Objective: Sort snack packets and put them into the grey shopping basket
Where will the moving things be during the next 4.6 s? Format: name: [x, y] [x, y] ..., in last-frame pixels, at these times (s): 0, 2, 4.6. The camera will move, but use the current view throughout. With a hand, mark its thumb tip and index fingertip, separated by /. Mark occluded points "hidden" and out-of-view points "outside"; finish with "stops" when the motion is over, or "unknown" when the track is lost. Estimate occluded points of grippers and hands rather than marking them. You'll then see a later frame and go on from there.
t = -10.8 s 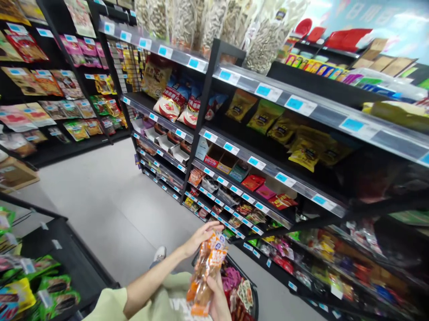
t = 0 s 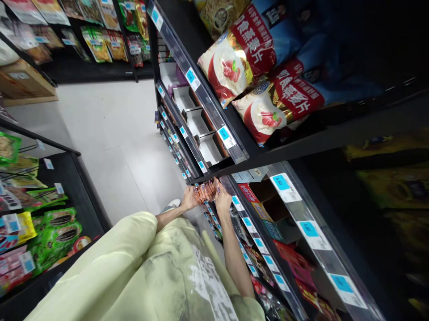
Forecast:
orange snack packets: [206, 191] [208, 190] [227, 195]
left hand: [201, 202]/[198, 190] [200, 201]/[199, 190] [204, 283]/[202, 280]
right hand: [219, 192]/[219, 183] [225, 193]/[224, 190] outside

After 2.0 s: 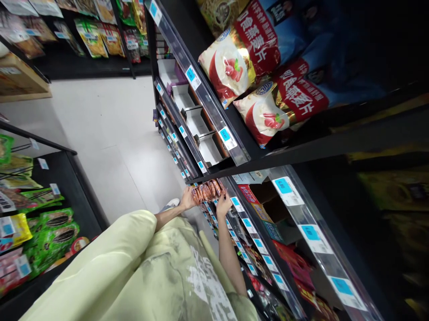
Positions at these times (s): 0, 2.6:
orange snack packets: [208, 191] [226, 195]
left hand: [200, 202]/[199, 191] [203, 283]/[201, 280]
right hand: [225, 194]/[223, 191] outside

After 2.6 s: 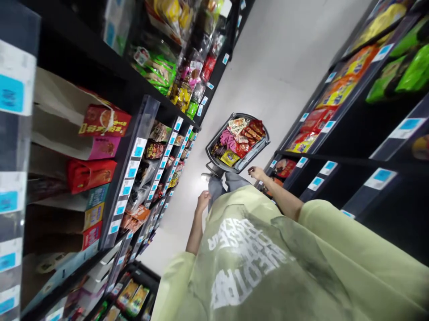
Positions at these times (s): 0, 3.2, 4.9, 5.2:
brown and yellow snack packets: hidden [219, 187] [200, 224] [207, 215]
left hand: [212, 194]/[213, 192] [205, 191]/[207, 192] [201, 238]/[197, 208] [211, 234]/[205, 208]

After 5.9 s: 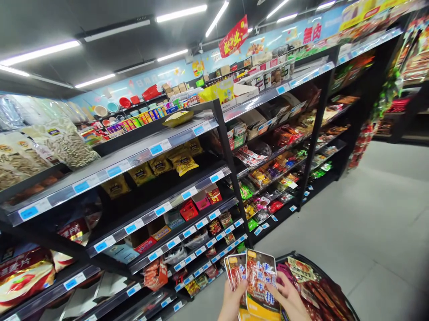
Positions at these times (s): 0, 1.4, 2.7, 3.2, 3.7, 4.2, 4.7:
brown and yellow snack packets: [255, 284] [253, 288] [242, 291] [249, 294] [253, 289] [257, 288] [252, 294]
left hand: [243, 279]/[242, 272] [246, 277]/[250, 275] [234, 271]/[233, 270] [244, 277]/[238, 267] [242, 277]/[245, 280] [244, 278]/[232, 264] [246, 284]/[236, 265]
right hand: [268, 280]/[267, 274] [254, 280]/[252, 274] [279, 272]/[284, 272] [252, 283]/[252, 272] [256, 280]/[256, 270] [264, 278]/[264, 271] [259, 283]/[257, 274]

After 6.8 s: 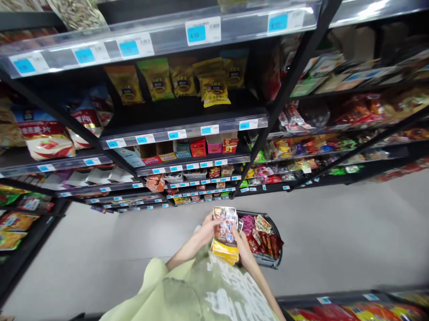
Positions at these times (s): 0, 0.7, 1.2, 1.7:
brown and yellow snack packets: [225, 233] [219, 233] [205, 238] [208, 230]
left hand: [224, 218]/[222, 212] [221, 229]/[218, 222] [203, 244]/[208, 230] [197, 233]/[204, 224]
right hand: [230, 228]/[227, 224] [214, 240]/[219, 226] [214, 244]/[205, 234] [217, 235]/[220, 225]

